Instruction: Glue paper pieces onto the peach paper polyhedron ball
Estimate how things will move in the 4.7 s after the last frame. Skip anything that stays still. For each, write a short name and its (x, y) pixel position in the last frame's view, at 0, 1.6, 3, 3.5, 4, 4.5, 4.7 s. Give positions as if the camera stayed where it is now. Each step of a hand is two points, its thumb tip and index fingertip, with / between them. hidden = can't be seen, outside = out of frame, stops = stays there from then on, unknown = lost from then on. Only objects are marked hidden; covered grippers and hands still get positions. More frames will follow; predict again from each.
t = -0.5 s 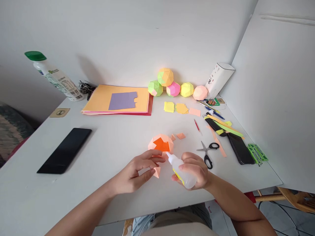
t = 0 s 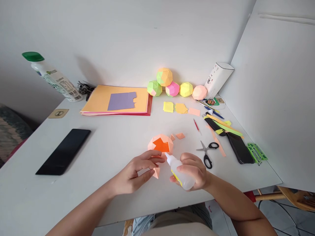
white glue bottle with yellow label: (181, 172) (189, 133) stops
unfinished peach paper polyhedron ball: (161, 146) (161, 146) (161, 146) (161, 146) (156, 149) (155, 159) (156, 159)
folded peach paper piece: (157, 171) (155, 162) hidden (181, 135) (179, 140) (179, 145) (172, 156)
left hand: (153, 169)/(163, 175) (153, 161)/(158, 169) (152, 164)/(158, 167) (165, 169)/(152, 140) (156, 160)/(154, 137) (151, 160)/(155, 145) (150, 155)/(155, 143)
right hand: (173, 177)/(175, 173) (180, 147)/(182, 151) unknown

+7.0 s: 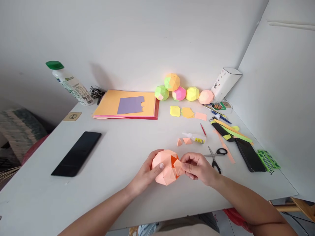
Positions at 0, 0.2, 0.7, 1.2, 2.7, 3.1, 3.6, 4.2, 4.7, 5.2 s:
folded peach paper piece: (179, 167) (177, 169) (177, 171) (176, 170) (177, 169) (177, 171) (178, 171) stops
left hand: (164, 160)/(165, 152) (165, 160)/(165, 152) (163, 162)/(162, 151) (170, 175)/(165, 152) (171, 174)/(165, 152) (172, 176)/(166, 153) stops
right hand: (181, 164)/(185, 168) (179, 165)/(184, 169) (180, 166)/(184, 172) (179, 166)/(184, 171) (179, 169)/(182, 174) (177, 172)/(181, 175) (177, 174)/(180, 174) (177, 176)/(180, 176) (175, 178)/(180, 180) (176, 180)/(180, 181)

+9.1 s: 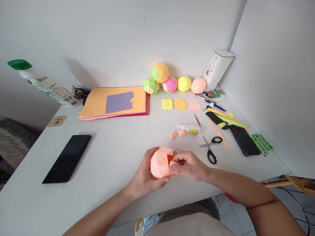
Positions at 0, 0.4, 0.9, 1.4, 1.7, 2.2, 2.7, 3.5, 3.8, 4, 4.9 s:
unfinished peach paper polyhedron ball: (162, 163) (163, 163) (161, 165) (161, 164) (161, 163) (161, 164) (161, 156) (162, 158) (162, 158) (164, 158) (167, 160)
left hand: (168, 177)/(160, 149) (167, 175)/(159, 149) (166, 173)/(159, 152) (166, 172)/(158, 149) (166, 173)/(159, 148) (167, 176)/(160, 148) (156, 165)/(159, 142) (161, 168)/(159, 146) (164, 168)/(156, 143) (164, 168)/(157, 144) (165, 172)/(160, 145)
right hand: (169, 169)/(175, 172) (168, 167)/(175, 171) (164, 171)/(174, 176) (169, 170)/(172, 174) (170, 169)/(174, 170) (169, 170)/(178, 173) (179, 144)/(177, 145) (170, 171)/(170, 165) (173, 168)/(172, 167) (173, 168)/(172, 169) (184, 136)/(180, 135)

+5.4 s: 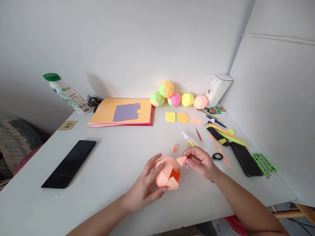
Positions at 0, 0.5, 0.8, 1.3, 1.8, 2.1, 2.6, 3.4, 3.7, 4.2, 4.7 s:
white glue bottle with yellow label: (190, 140) (190, 140) (190, 140) (190, 140) (190, 140) (190, 140) (190, 140) (207, 157) (200, 183) (195, 178) (191, 174)
unfinished peach paper polyhedron ball: (167, 173) (167, 172) (167, 173) (167, 174) (165, 168) stops
folded peach paper piece: (181, 161) (173, 177) (173, 177) (174, 176) (180, 158) (179, 171) (166, 201) (169, 208) (169, 208) (170, 211) (169, 211)
left hand: (163, 185)/(165, 163) (163, 186)/(164, 162) (163, 186)/(164, 162) (162, 185)/(164, 163) (152, 172)/(160, 157) (147, 174)/(154, 167) (164, 205)/(168, 209) (166, 203)/(168, 216) (169, 202)/(167, 215) (170, 203)/(166, 215) (170, 203)/(165, 213)
right hand: (186, 160)/(183, 157) (180, 175)/(179, 175) (179, 174)/(177, 174) (178, 173)/(176, 174) (185, 161)/(184, 157) (183, 176)/(184, 174) (175, 215)/(174, 217) (207, 166)/(207, 148) (208, 198)/(198, 173) (198, 181)/(194, 171) (193, 172)/(193, 169)

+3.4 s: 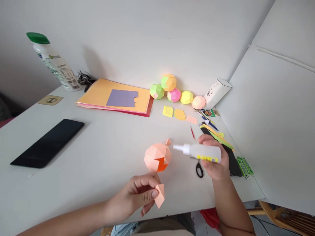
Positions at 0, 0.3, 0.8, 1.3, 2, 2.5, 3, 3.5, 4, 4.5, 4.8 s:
white glue bottle with yellow label: (202, 152) (194, 174) (188, 170) (185, 167) (186, 172) (185, 171) (186, 176) (188, 178) (190, 182) stops
right hand: (202, 160)/(203, 144) (201, 187)/(193, 165) (192, 173)/(188, 164) (188, 164)/(187, 163) (187, 178)/(189, 169) (186, 176)/(187, 168) (192, 191)/(188, 171) (194, 200)/(189, 175) (196, 207)/(190, 178) (195, 204)/(189, 177) (193, 212)/(189, 180)

